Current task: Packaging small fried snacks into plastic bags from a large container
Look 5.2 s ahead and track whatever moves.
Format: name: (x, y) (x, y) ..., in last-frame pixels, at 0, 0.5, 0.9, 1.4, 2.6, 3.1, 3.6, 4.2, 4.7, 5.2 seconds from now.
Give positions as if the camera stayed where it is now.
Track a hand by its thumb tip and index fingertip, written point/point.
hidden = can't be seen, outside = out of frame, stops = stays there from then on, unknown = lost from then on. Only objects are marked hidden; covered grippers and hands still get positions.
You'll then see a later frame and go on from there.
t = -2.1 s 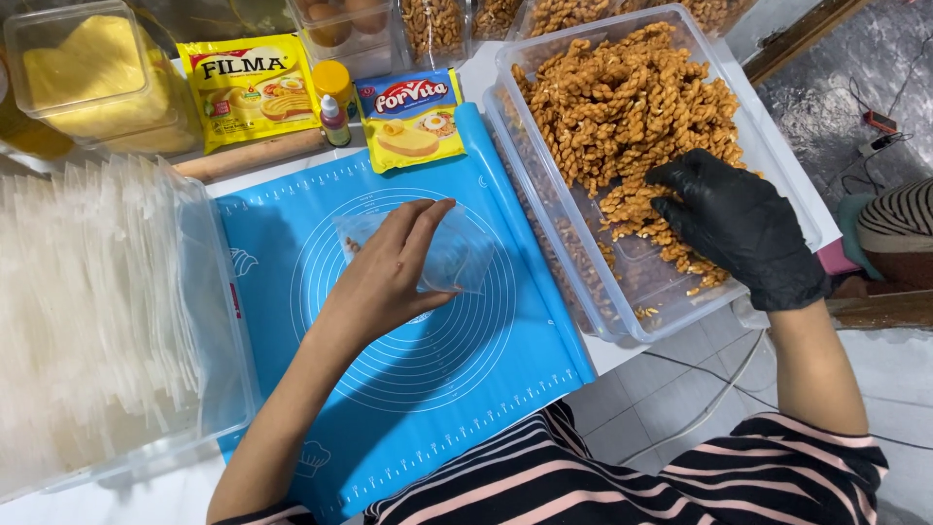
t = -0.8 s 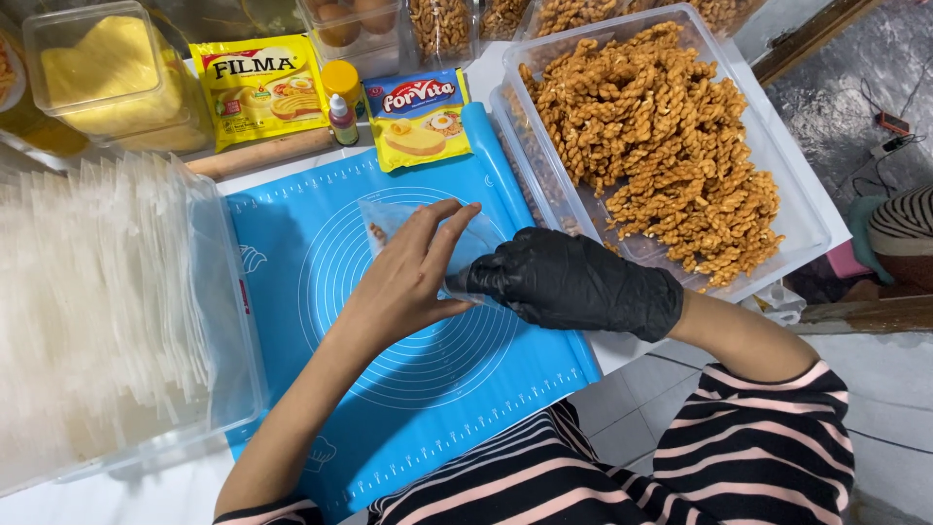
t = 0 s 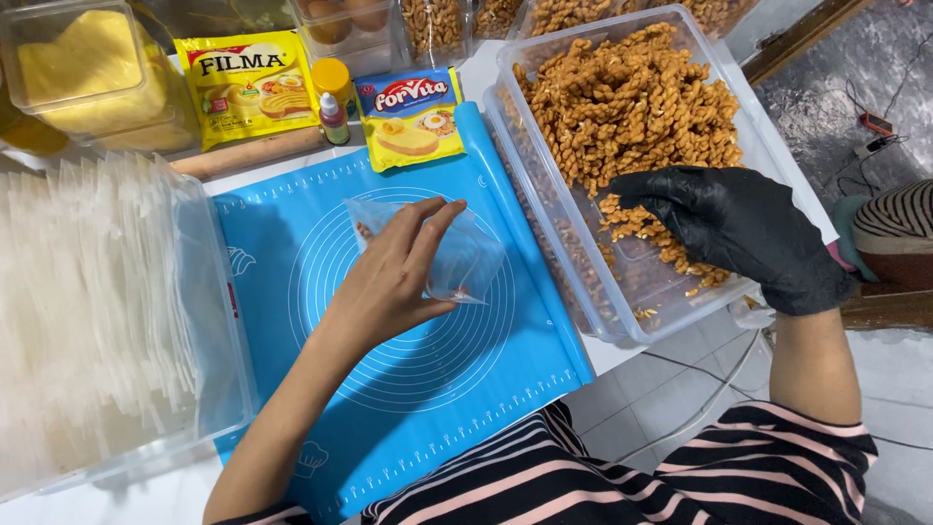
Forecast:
left hand: (467, 302)/(460, 205) (458, 298)/(463, 207) (458, 300)/(464, 206) (460, 305)/(464, 208) (464, 303)/(467, 209) (464, 304)/(466, 208) (463, 309)/(469, 210) (461, 309)/(473, 215) (462, 309)/(474, 217) (471, 305)/(465, 212)
right hand: (657, 225)/(612, 191) (622, 236)/(610, 210) (618, 240)/(612, 218) (588, 236)/(580, 207) (617, 226)/(610, 201) (600, 208)/(591, 175) (489, 290)/(472, 263) (500, 307)/(470, 269) (495, 329)/(470, 275) (626, 236)/(576, 218)

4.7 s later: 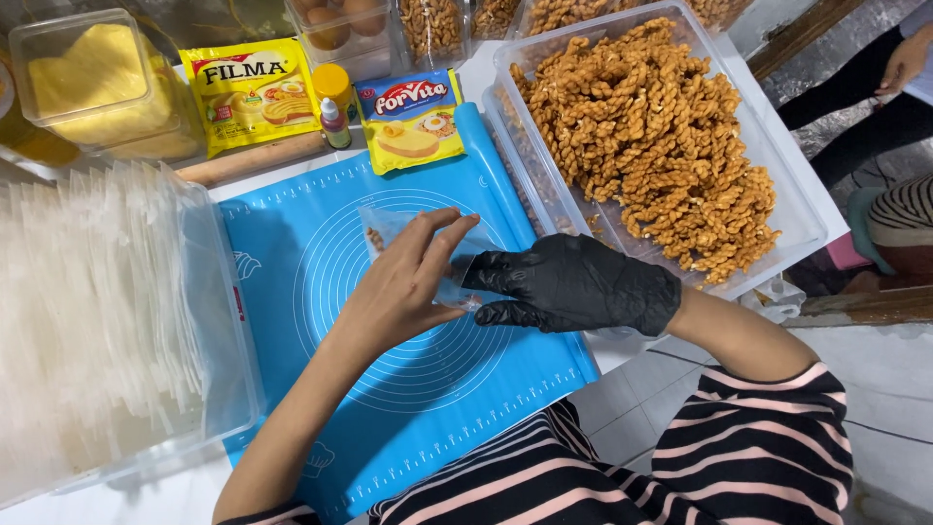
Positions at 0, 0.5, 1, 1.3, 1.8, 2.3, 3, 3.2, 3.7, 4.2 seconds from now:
right hand: (498, 328)/(472, 276) (626, 233)/(577, 216) (635, 251)/(621, 235) (629, 242)/(617, 230) (496, 331)/(487, 291) (493, 343)/(462, 290) (665, 209)/(641, 188) (625, 228)/(612, 212) (611, 229)/(599, 218) (594, 217)/(578, 186)

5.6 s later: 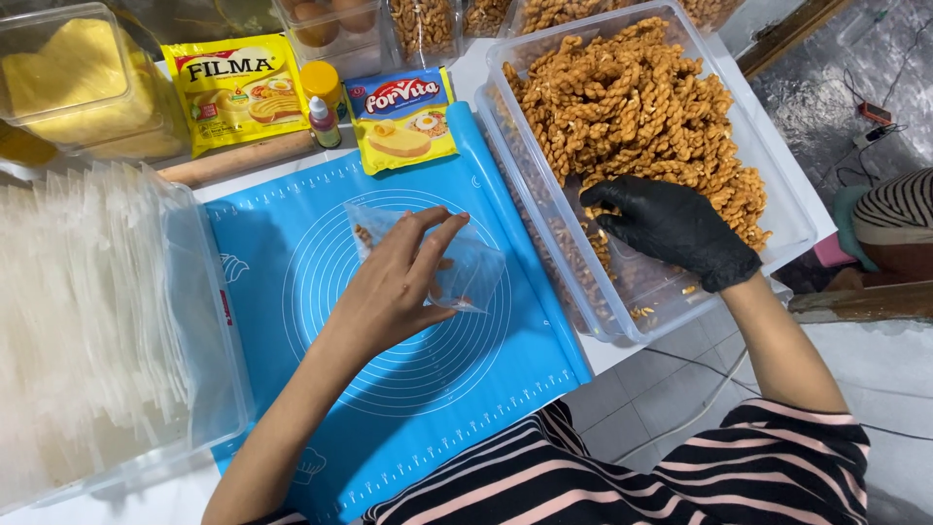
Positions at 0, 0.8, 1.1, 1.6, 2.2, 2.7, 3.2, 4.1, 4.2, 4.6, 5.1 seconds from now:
twisted fried snack: (601, 211) (467, 295) hidden hidden hidden hidden hidden hidden hidden hidden hidden
pair of twisted fried snacks: hidden hidden hidden hidden hidden hidden hidden (610, 226) (559, 252) (455, 285) (483, 279)
left hand: (457, 311)/(466, 218) (460, 312)/(463, 218) (459, 312)/(463, 217) (462, 313)/(460, 212) (472, 317)/(457, 216) (475, 316)/(463, 218) (473, 315)/(462, 217) (471, 313)/(460, 216) (468, 313)/(459, 214) stops
right hand: (599, 221)/(587, 197) (504, 303)/(477, 281) (510, 299)/(475, 273) (486, 300)/(457, 267) (649, 211)/(627, 176) (649, 224)/(638, 197) (656, 222)/(646, 200) (632, 251)/(609, 222) (594, 276)/(564, 243) (480, 296)/(455, 267) (509, 310)/(482, 287)

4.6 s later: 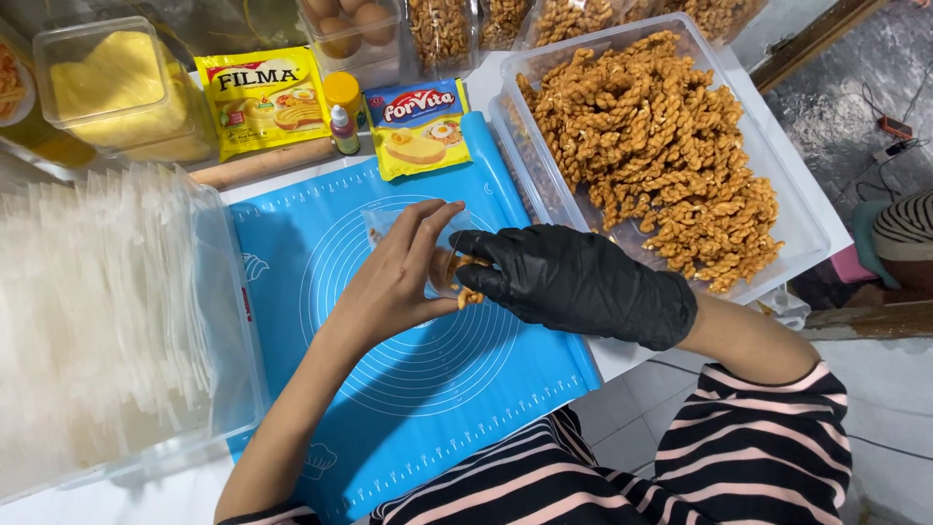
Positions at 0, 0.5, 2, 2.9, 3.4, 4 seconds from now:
pair of twisted fried snacks: (466, 280) (494, 273) hidden hidden hidden hidden
right hand: (491, 292)/(467, 262) (519, 304)/(493, 280) (476, 340)/(453, 281) (472, 330)/(450, 276) (480, 312)/(455, 255) (466, 319)/(445, 249)

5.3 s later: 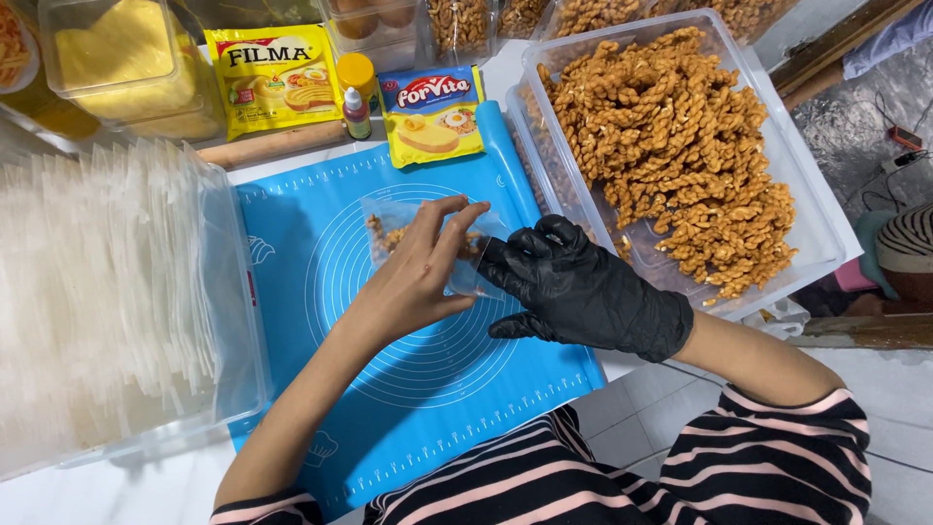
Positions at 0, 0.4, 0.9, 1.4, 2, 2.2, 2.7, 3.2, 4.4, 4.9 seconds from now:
small clear plastic bag: (436, 244) (442, 244) (443, 247) (444, 247) (440, 245) (437, 238) (463, 239) (464, 253) (444, 255) (447, 264)
left hand: (474, 297)/(486, 205) (474, 299)/(484, 202) (486, 297)/(488, 202) (487, 295)/(489, 204) (482, 293)/(484, 203) (486, 285)/(471, 184) (481, 280)/(451, 166) (492, 285)/(470, 180) (453, 234)/(459, 211) (428, 211)/(458, 238)
right hand: (511, 338)/(479, 270) (524, 321)/(502, 252) (511, 325)/(496, 276) (512, 315)/(507, 272) (511, 319)/(483, 254) (499, 288)/(482, 248) (515, 217)/(506, 200) (509, 246)/(497, 215) (483, 226)/(465, 204) (469, 227)/(464, 211)

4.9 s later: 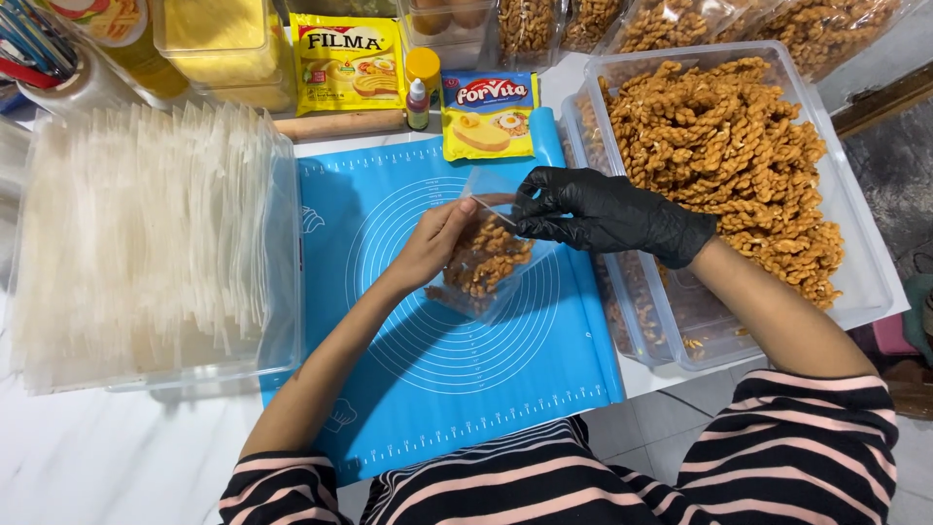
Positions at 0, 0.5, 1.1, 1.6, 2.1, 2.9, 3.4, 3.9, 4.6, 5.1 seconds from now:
small clear plastic bag: (487, 251) (488, 251) (494, 261) (492, 254) (489, 252) (513, 211) (503, 227) (498, 212) (492, 218) (495, 224)
left hand: (477, 196)/(501, 227) (471, 193)/(509, 199) (478, 205)/(515, 189) (473, 197)/(512, 183) (471, 199)/(509, 188) (527, 264)/(509, 159) (498, 268)/(509, 189) (498, 250)/(483, 178) (496, 256)/(468, 187) (498, 258)/(477, 200)
right hand: (513, 218)/(510, 203) (523, 212)/(506, 212) (525, 225)/(490, 209) (534, 215)/(514, 197) (530, 215)/(508, 217) (573, 204)/(553, 202) (732, 243)/(729, 241) (697, 252)/(704, 231) (540, 214)/(538, 193) (544, 233)/(531, 231)

